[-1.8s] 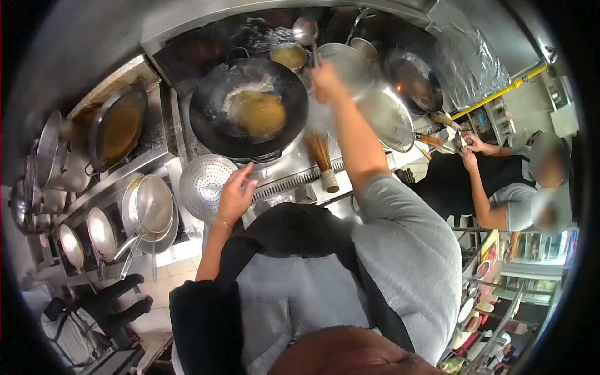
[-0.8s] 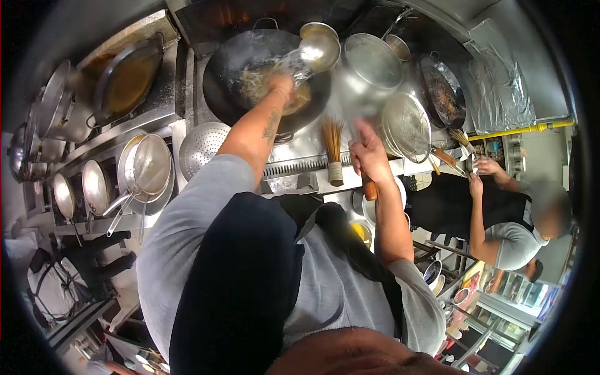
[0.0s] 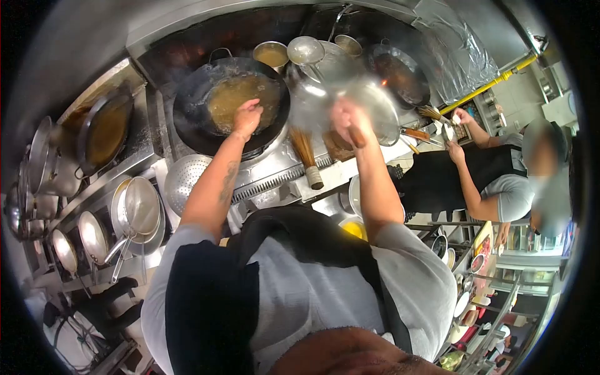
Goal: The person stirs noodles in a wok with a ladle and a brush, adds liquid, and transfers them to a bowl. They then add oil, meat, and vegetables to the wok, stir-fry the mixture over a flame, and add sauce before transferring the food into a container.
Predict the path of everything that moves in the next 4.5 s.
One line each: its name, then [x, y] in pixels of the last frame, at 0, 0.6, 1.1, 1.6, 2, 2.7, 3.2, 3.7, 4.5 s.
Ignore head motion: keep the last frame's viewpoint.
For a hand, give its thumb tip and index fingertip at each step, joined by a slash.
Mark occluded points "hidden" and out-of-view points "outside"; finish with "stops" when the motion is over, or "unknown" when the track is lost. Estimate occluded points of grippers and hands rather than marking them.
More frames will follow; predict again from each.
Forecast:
long steel ladle with wooden grip: [319, 75] [281, 120] [256, 114] [269, 132] [326, 131] [327, 157] stops
bamboo wok brush: [307, 157] [307, 157] [307, 157] [307, 157] [307, 157] [320, 130] [213, 119] [228, 118] [218, 113]
small black cloth: hidden hidden [222, 227] [225, 224] [227, 223] [247, 220] [124, 250] [108, 214] [178, 221]
left hand: [260, 107]/[259, 100] [249, 120]/[250, 118] [217, 187]/[210, 181] [226, 217]/[212, 218] [227, 221]/[216, 222] [241, 222]/[238, 206] [109, 236]/[108, 168] [86, 184]/[115, 168] [178, 216]/[182, 216]
right hand: [341, 101]/[342, 102] [302, 160]/[299, 137] [275, 133]/[268, 123] [280, 161]/[278, 142] [334, 175]/[336, 153] [333, 159]/[333, 135] [230, 127]/[231, 120] [259, 118]/[261, 117] [235, 123]/[235, 115]

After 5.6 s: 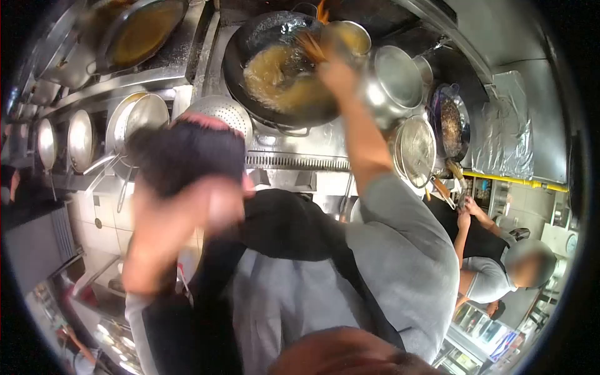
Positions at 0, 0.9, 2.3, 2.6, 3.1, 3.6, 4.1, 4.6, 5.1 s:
long steel ladle with wooden grip: [349, 183] [349, 183] [349, 183] [349, 183] [371, 157] [365, 171] [351, 241] [329, 289] [326, 283]
bamboo wok brush: [314, 49] [340, 78] [353, 170] [342, 161] [336, 156] stops
black two-handled wok: [286, 70] [290, 68] [304, 65] [327, 47] [306, 65] [309, 65] [293, 70] stops
small black cloth: [187, 157] [287, 137] [288, 121] [309, 100] [283, 134] [252, 133] [267, 126] [276, 121] [277, 126]
left hand: [233, 178]/[231, 138] [291, 118]/[293, 128] [302, 127]/[301, 133] [322, 108]/[316, 107] [295, 141]/[283, 132] [263, 140]/[252, 127] [273, 112]/[277, 119] [279, 106]/[284, 115] [279, 106]/[286, 117]
right hand: [324, 67]/[327, 69] [347, 102]/[351, 98] [364, 205]/[368, 193] [353, 190]/[358, 180] [356, 198]/[365, 189] [349, 209]/[361, 194] [311, 271]/[318, 267] [305, 293]/[320, 294] [304, 290]/[320, 291]

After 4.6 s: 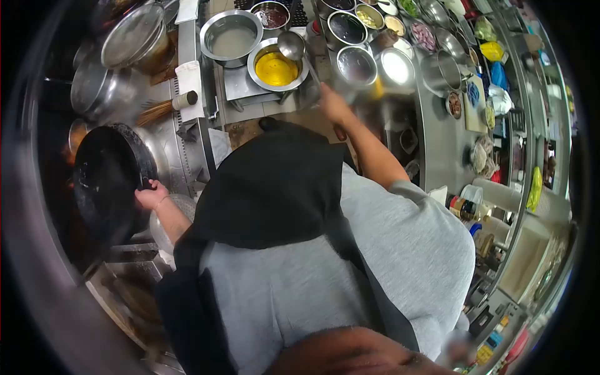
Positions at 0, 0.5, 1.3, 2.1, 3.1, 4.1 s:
long steel ladle with wooden grip: [312, 71] [309, 74] [100, 141] [391, 70] [439, 88] [399, 108]
small black cloth: [145, 186] [147, 185] [201, 211] hidden hidden [204, 217]
small steel bowl: [455, 105] [455, 105] [455, 105] [455, 105] [435, 115] [302, 93]
portion of meat and green vegetables: [455, 105] [455, 105] [455, 105] [455, 105] [436, 115] [299, 93]
left hand: [134, 189]/[140, 180] [131, 192]/[139, 179] [203, 205]/[197, 213] [342, 111]/[340, 103] [425, 110]/[420, 111] [284, 104]/[285, 111]
right hand: [321, 101]/[323, 81] [321, 100]/[322, 80] [147, 155]/[119, 139] [418, 129]/[409, 102] [449, 139]/[449, 119] [406, 152]/[407, 130]

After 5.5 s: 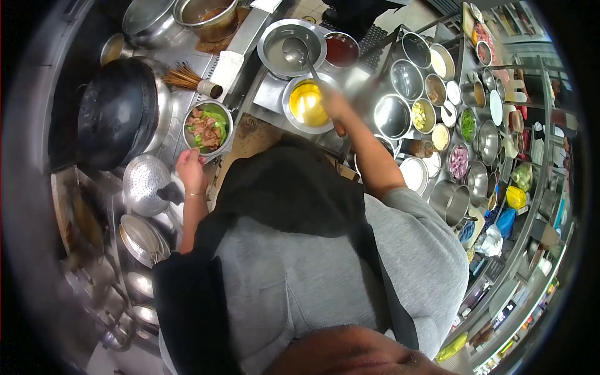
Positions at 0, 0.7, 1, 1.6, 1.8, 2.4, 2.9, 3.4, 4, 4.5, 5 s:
long steel ladle with wooden grip: [315, 77] [249, 75] [137, 111] [123, 114] [116, 121] [103, 126] [139, 115] [178, 128] [400, 235] [417, 193] [412, 184]
small steel bowl: [208, 128] [115, 149] [88, 158] [88, 146] [94, 147] [84, 154] [74, 161] [83, 161] [410, 255] [444, 265] [444, 265]
portion of meat and green vegetables: [206, 129] [133, 136] [108, 131] [117, 109] stops
left hand: [197, 147]/[197, 149] [134, 156]/[137, 157] [107, 143]/[110, 142] [101, 139]/[101, 138] [109, 141]/[110, 140] [103, 145]/[105, 144] [91, 151]/[94, 153] [96, 152]/[100, 154] [397, 226]/[391, 226] [388, 243]/[392, 236] [283, 190]/[278, 183]
right hand: [322, 100]/[323, 82] [289, 115]/[281, 92] [173, 130]/[169, 107] [141, 134]/[139, 112] [138, 140]/[136, 117] [154, 140]/[135, 123] [176, 145]/[171, 125] [222, 175]/[217, 165] [372, 271]/[379, 262] [395, 228]/[410, 212] [396, 213]/[412, 197]

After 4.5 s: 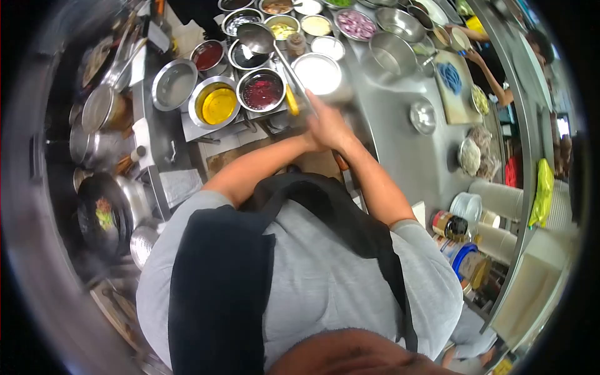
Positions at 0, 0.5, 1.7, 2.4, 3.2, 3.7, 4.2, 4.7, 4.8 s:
long steel ladle with wooden grip: [289, 69] [279, 69] [78, 178] [252, 35] [162, 74] [94, 194] [196, 23] [246, 13] [244, 14]
left hand: [343, 142]/[346, 133] [227, 179]/[224, 178] [163, 186]/[164, 181] [177, 154]/[178, 152] [194, 209]/[196, 209] [167, 209]/[167, 207] [197, 213]/[197, 214] [193, 202]/[194, 205] [193, 202]/[195, 205]
right hand: [312, 117]/[310, 90] [300, 104]/[296, 78] [104, 187]/[94, 173] [265, 67]/[267, 45] [193, 96]/[185, 77] [117, 192]/[103, 186] [222, 59]/[217, 36] [252, 35]/[256, 19] [251, 36]/[255, 19]

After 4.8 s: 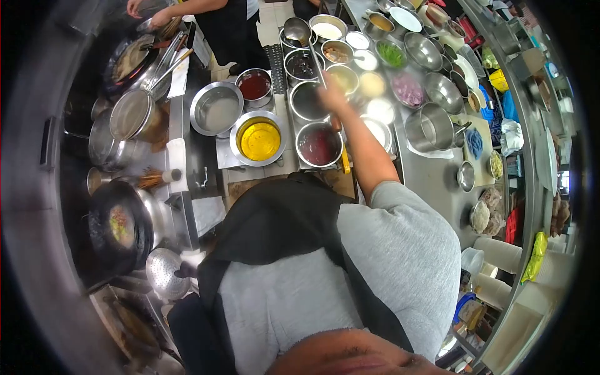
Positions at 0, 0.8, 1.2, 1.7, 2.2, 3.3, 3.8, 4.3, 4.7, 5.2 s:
long steel ladle with wooden grip: [316, 61] [180, 121] [102, 213] [167, 161] [415, 121] [436, 135] [448, 145] [385, 76] [146, 175] [117, 219]
brown seasoning shaker: [339, 115] [339, 115] [339, 115] [352, 106] [363, 98] [120, 200] [296, 74] [354, 106] hidden hidden
left hand: [226, 235]/[226, 238] [217, 236]/[217, 236] [198, 234]/[199, 231] [239, 186]/[238, 177] [370, 112]/[361, 101] [108, 208]/[113, 198] [320, 88]/[304, 72] [353, 115]/[342, 96] [195, 225]/[180, 225] [181, 271]/[182, 276]
right hand: [320, 87]/[325, 69] [221, 150]/[208, 129] [132, 215]/[112, 206] [206, 188]/[200, 178] [405, 182]/[405, 168] [419, 154]/[418, 145] [432, 178]/[432, 169] [397, 155]/[393, 139] [187, 181]/[168, 169] [136, 213]/[123, 213]

